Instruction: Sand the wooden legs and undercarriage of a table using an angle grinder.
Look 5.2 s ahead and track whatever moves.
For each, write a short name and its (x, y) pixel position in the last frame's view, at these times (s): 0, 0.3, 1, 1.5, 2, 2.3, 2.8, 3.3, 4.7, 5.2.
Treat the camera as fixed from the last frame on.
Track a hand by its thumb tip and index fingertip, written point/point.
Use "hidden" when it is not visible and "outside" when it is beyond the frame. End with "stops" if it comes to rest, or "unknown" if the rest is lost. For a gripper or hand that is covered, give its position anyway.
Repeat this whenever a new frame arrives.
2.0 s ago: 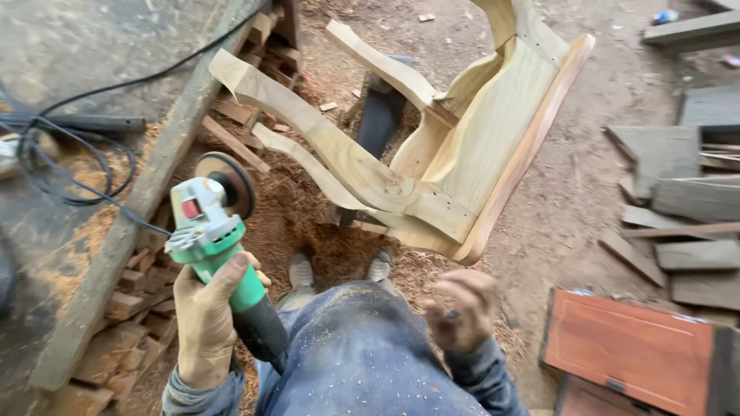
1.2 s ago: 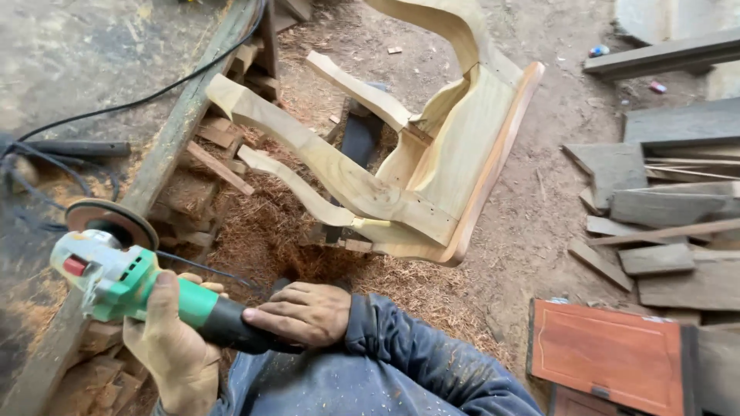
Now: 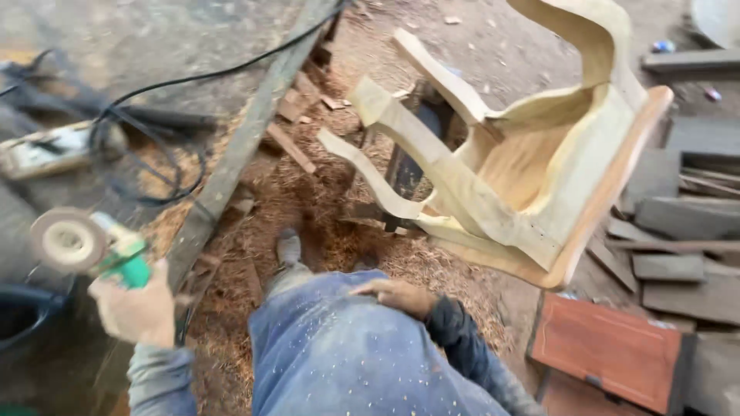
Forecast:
green corded angle grinder: (127, 268) (117, 264) (139, 263) (103, 274) (120, 287) (130, 298) (152, 331) (331, 233) (394, 217) (400, 224)
left hand: (164, 266)/(115, 280) (156, 270)/(106, 283) (193, 253)/(155, 265) (369, 233)/(364, 226) (151, 319)/(109, 324) (172, 310)/(122, 326) (190, 337)/(146, 335) (342, 263)/(335, 235) (396, 211)/(389, 207) (417, 230)/(411, 232)
right hand: (373, 300)/(353, 294) (405, 318)/(394, 308) (434, 316)/(426, 306) (459, 292)/(458, 273) (424, 274)/(456, 232) (419, 268)/(450, 230) (399, 280)/(411, 253) (337, 316)/(325, 246) (424, 290)/(412, 292) (541, 286)/(551, 282)

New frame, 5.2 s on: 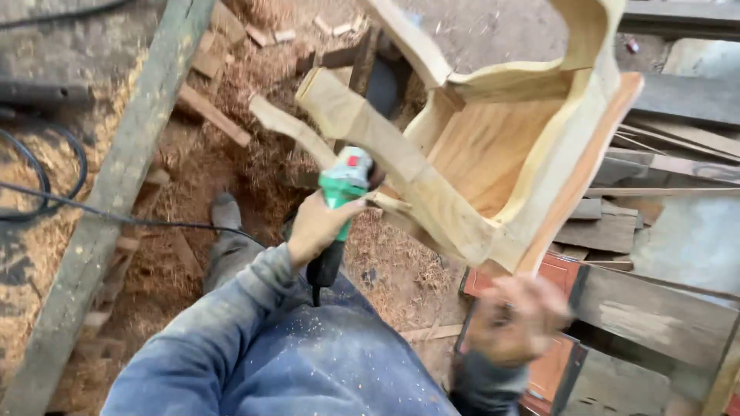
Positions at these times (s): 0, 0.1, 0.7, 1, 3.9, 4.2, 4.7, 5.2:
green corded angle grinder: (339, 208) (352, 214) (372, 228) (370, 223) (421, 138) (354, 170) (183, 224) (73, 276)
left hand: (361, 205)/(354, 203) (375, 212)/(364, 202) (405, 241)/(386, 216) (403, 233)/(390, 215) (420, 148)/(411, 160) (346, 179)/(345, 177) (173, 186)/(186, 190) (107, 209)/(136, 208)
right hand: (496, 285)/(506, 280) (529, 269)/(562, 256) (515, 230)/(554, 210) (516, 228)/(555, 206) (488, 304)/(510, 292) (479, 293)/(521, 280) (267, 303)/(270, 270) (238, 315)/(211, 287)

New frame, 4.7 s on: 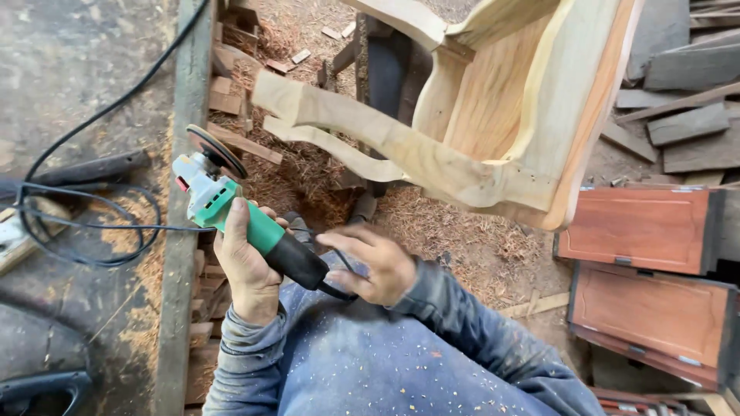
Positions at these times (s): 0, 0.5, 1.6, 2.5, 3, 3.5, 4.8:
green corded angle grinder: (246, 221) (193, 264) (186, 293) (88, 153) (58, 137) (30, 121) (71, 118)
small wooden table with curved legs: (480, 104) (480, 104) (480, 104) (480, 104) (480, 104) (480, 104) (542, 101)
left hand: (240, 203)/(251, 206) (203, 232)/(223, 228) (188, 256)/(207, 250) (96, 142)/(102, 140) unknown
right hand: (335, 270)/(327, 242) (322, 289)/(290, 269) (309, 308)/(279, 282) (441, 255)/(475, 221) (477, 285)/(494, 267) (545, 255)/(567, 239) (577, 246)/(592, 185)

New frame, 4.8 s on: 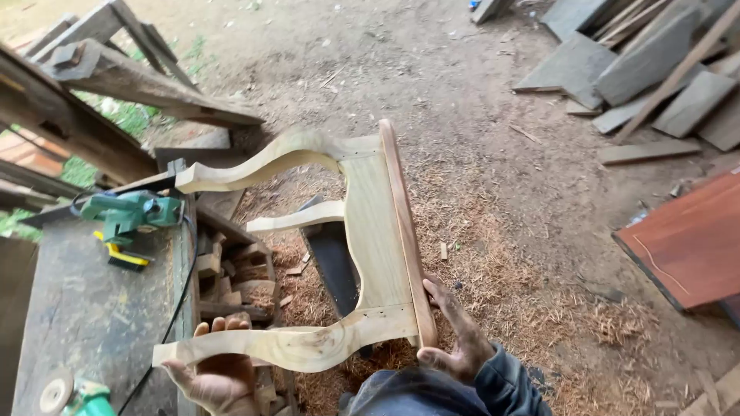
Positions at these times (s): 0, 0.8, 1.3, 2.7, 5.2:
small wooden table with curved legs: (341, 248) (340, 285) (354, 276) (377, 254) (362, 220)
left hand: (163, 364)/(204, 324) (249, 382)/(244, 368) (280, 394)/(262, 362) (275, 365)/(274, 361) (323, 345)/(313, 326)
right hand: (423, 354)/(432, 280) outside/(344, 340) (359, 375)/(358, 340) (361, 370)/(374, 324) unknown

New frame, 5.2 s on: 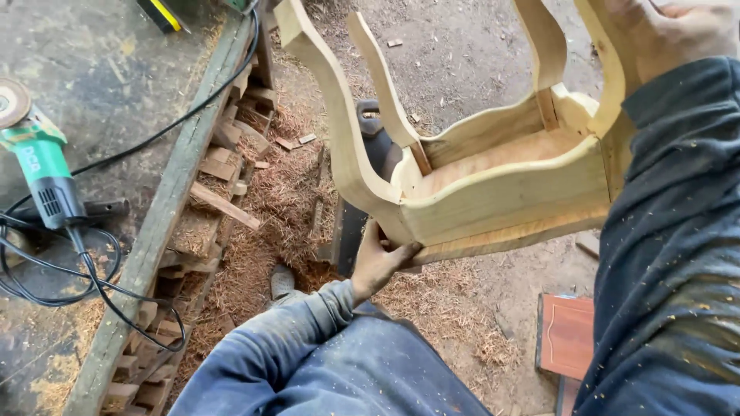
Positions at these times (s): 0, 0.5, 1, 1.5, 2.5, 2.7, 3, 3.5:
small wooden table with curved legs: (491, 156) (495, 147) (493, 146) (495, 150) (466, 210) (442, 210) (428, 205) (412, 192)
left hand: (417, 244)/(393, 219) (409, 223)/(391, 208) (419, 238)/(390, 209) (410, 224)/(398, 198) (440, 329)/(425, 297) (437, 327)/(420, 293) (437, 302)/(414, 271) (413, 290)/(394, 264)

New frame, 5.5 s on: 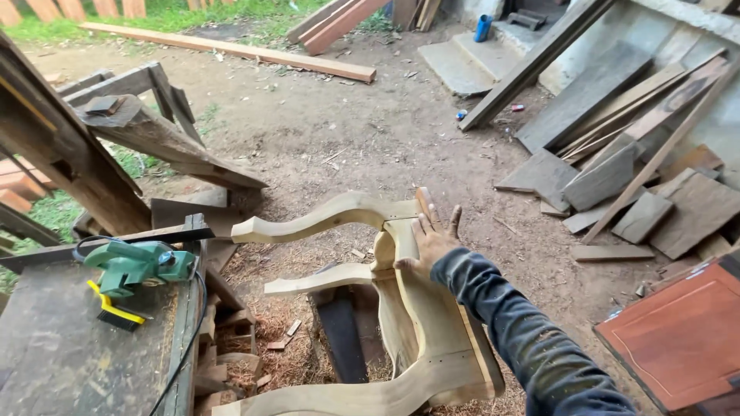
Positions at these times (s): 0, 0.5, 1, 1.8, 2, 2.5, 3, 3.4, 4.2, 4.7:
green corded angle grinder: hidden hidden (341, 410) outside outside outside outside outside outside outside
right hand: (394, 264)/(418, 222) (397, 414)/(403, 346) outside outside outside outside outside outside/(512, 390) outside/(504, 405) outside/(504, 403)

